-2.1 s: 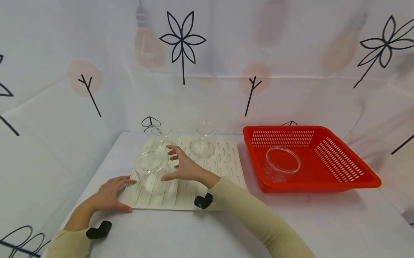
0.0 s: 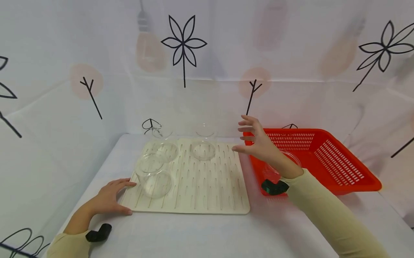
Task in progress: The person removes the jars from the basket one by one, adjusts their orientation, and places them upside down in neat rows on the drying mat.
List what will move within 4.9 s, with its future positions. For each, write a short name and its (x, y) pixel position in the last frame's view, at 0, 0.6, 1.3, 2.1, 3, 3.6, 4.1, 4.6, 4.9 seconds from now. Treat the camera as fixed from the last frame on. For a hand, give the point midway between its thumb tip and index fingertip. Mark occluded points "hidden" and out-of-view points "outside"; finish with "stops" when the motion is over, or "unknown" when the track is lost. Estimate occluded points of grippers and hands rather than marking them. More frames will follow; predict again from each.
clear plastic jar: (281, 168) (281, 168) (281, 168) (281, 168) (274, 164) (276, 160) (273, 153) (266, 145) (261, 143)
right hand: (243, 132) (269, 131) (289, 145) (296, 162) (288, 157) (286, 153) (280, 148) (271, 144) (266, 141)

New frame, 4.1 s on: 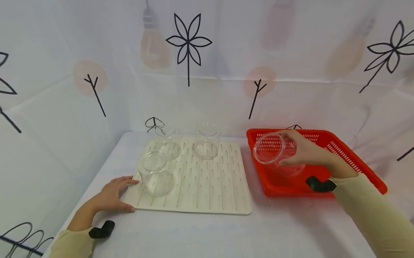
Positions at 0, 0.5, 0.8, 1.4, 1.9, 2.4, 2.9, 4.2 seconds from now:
clear plastic jar: (278, 153) (270, 146) (265, 144) (257, 142) (250, 142) (243, 142) (236, 142) (221, 142)
left hand: (142, 196) (141, 193) (138, 180) (138, 165) (151, 160) (172, 151) (202, 148) (222, 141)
right hand: (284, 149) (275, 144) (270, 142) (262, 141) (255, 141) (248, 141) (241, 142) (224, 147)

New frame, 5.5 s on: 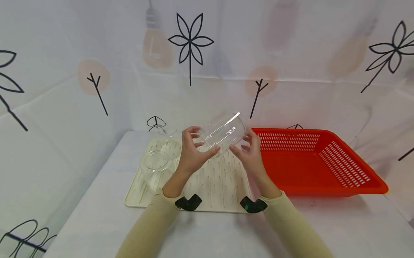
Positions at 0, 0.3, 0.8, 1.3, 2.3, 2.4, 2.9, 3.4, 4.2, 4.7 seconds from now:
clear plastic jar: (223, 133) (224, 131) (225, 131) (226, 132) (226, 134) (226, 135) (222, 143) (216, 154) (212, 167) (211, 171)
left hand: (214, 137) (213, 137) (215, 139) (218, 144) (190, 146) (186, 149) (163, 157) (150, 166) (145, 189) (145, 191)
right hand: (244, 137) (242, 142) (243, 138) (240, 131) (239, 135) (238, 136) (234, 143) (230, 151) (226, 164) (225, 169)

